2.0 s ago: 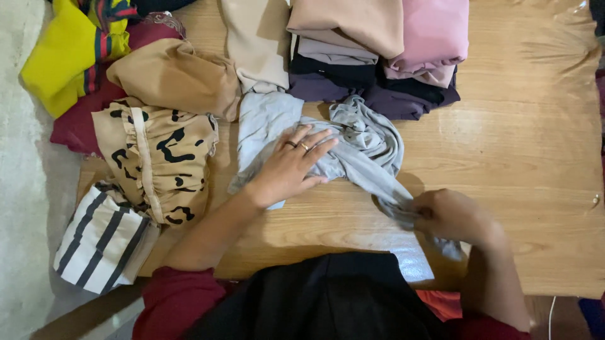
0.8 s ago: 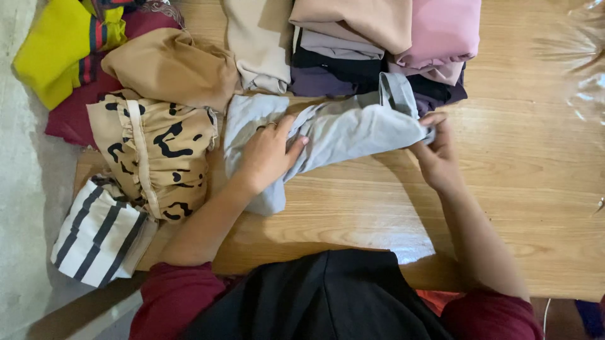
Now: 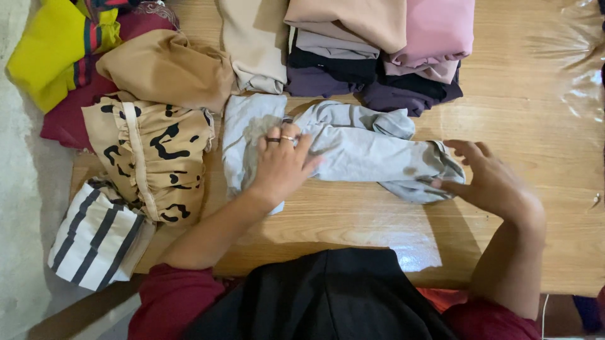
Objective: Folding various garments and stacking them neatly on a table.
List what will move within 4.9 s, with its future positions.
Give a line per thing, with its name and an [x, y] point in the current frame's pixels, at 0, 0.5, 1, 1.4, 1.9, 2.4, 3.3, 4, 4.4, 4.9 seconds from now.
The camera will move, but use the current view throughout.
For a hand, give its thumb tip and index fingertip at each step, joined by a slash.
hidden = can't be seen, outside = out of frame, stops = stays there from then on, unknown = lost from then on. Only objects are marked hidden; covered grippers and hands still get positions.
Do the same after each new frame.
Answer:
light grey garment: [331, 153] [326, 143] [334, 149] [322, 143] [313, 153] [341, 162] [317, 163] [321, 164] [317, 162] [324, 163]
left hand: [322, 154]/[310, 130] [317, 166]/[325, 159] [322, 184]/[324, 176] [324, 187]/[327, 179] [290, 135]/[292, 120] [318, 164]/[318, 140] [307, 173]/[312, 146] [297, 172]/[303, 143] [323, 176]/[331, 142] [326, 173]/[339, 149]
right hand: [435, 188]/[451, 145] [409, 198]/[403, 158] [446, 212]/[434, 185] [376, 155]/[378, 134] [390, 165]/[385, 134] [469, 162]/[478, 112] [325, 176]/[323, 156] [339, 169]/[343, 153] [317, 186]/[327, 142] [361, 162]/[378, 143]

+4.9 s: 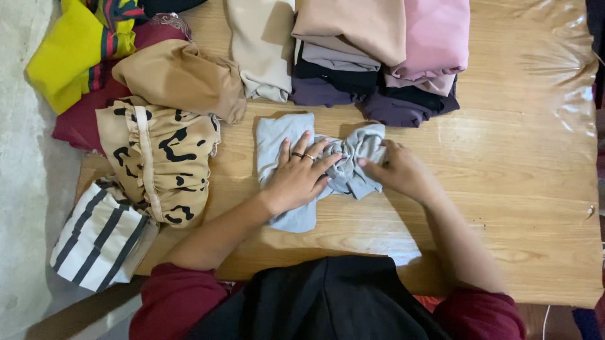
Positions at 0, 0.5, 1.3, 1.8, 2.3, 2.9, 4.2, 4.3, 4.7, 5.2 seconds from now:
light grey garment: [323, 168] [359, 169] [358, 154] [342, 162] [350, 155] [424, 44] [433, 38] stops
left hand: [326, 178]/[338, 155] [336, 180]/[344, 163] [317, 149]/[323, 141] [325, 154]/[297, 119] [314, 150]/[303, 120] [313, 150]/[312, 130] [319, 167]/[324, 154] stops
right hand: [359, 167]/[377, 150] [399, 161]/[410, 127] [327, 173]/[325, 160] [362, 168]/[364, 140] [367, 163]/[366, 138] [453, 41]/[450, 7] [332, 175]/[336, 144] stops

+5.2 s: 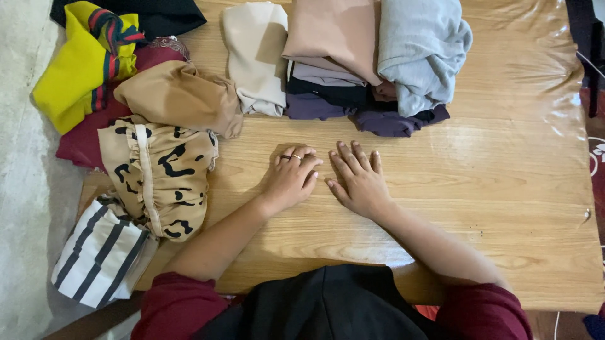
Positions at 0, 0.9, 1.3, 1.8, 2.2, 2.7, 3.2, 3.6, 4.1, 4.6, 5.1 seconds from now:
plain tan garment: [181, 97] [181, 97] [181, 97] [181, 97] [181, 97] [181, 97] [181, 97] [215, 112] [332, 164] [334, 174] [353, 170]
left hand: [315, 176]/[319, 163] [314, 175]/[319, 162] [315, 175]/[319, 162] [315, 176]/[319, 163] [314, 176]/[319, 164] [314, 175]/[318, 163] [239, 108]/[216, 99] [259, 139]/[258, 134] [324, 182]/[324, 164] [312, 183]/[307, 161] [309, 180]/[314, 156]
right hand: [329, 184]/[332, 153] [328, 183]/[331, 153] [328, 183]/[331, 153] [328, 184]/[331, 153] [328, 185]/[330, 154] [328, 183]/[331, 154] [326, 182]/[330, 152] [325, 183]/[329, 151] [343, 174]/[325, 157] [353, 176]/[355, 139] [387, 165]/[381, 146]

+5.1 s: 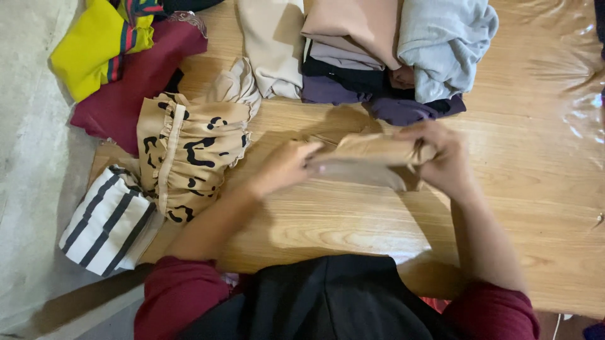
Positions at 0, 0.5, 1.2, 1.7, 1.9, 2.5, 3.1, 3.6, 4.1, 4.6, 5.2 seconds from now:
plain tan garment: [367, 159] [368, 149] [360, 167] [327, 170] [325, 165] [333, 170] [342, 169] [345, 24] [334, 16] [350, 25] [350, 25]
left hand: [319, 168]/[326, 145] [311, 166]/[322, 163] [327, 230]/[335, 187] [293, 180]/[272, 127] [298, 170]/[284, 133] [321, 172]/[295, 123] [301, 133]/[296, 108] [321, 169]/[320, 145] [320, 169]/[319, 145] [319, 174]/[321, 150] [320, 173]/[320, 150]
right hand: [401, 156]/[396, 136] [405, 194]/[399, 190] [402, 207]/[384, 189] [317, 148]/[295, 124] [345, 140]/[335, 115] [360, 182]/[371, 144] [355, 179]/[359, 186] outside/[368, 3] outside [326, 149]/[335, 113] [329, 177]/[335, 142]

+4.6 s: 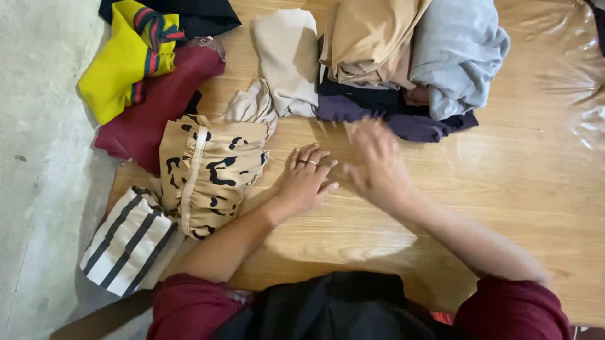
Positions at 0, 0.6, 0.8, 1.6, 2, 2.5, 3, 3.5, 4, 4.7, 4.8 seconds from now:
leopard-print ruffled garment: [214, 168] [214, 168] [214, 168] [214, 168] [214, 168] [214, 168] [214, 168] [214, 168] [241, 182] [348, 182] [346, 181]
left hand: [334, 187]/[336, 163] [336, 186]/[336, 163] [335, 186]/[336, 163] [336, 188]/[335, 164] [335, 187]/[335, 164] [335, 187]/[335, 164] [336, 186]/[335, 164] [314, 172]/[315, 164] [251, 173]/[251, 155] [323, 165]/[315, 144] [322, 161]/[313, 143]
right hand: [344, 163]/[353, 128] [346, 190]/[351, 155] [348, 193]/[351, 156] [353, 198]/[352, 160] [352, 198]/[352, 159] [353, 198]/[352, 159] [352, 197]/[351, 159] [351, 199]/[350, 160] [351, 198]/[351, 159] [352, 200]/[362, 173] [350, 198]/[361, 172]

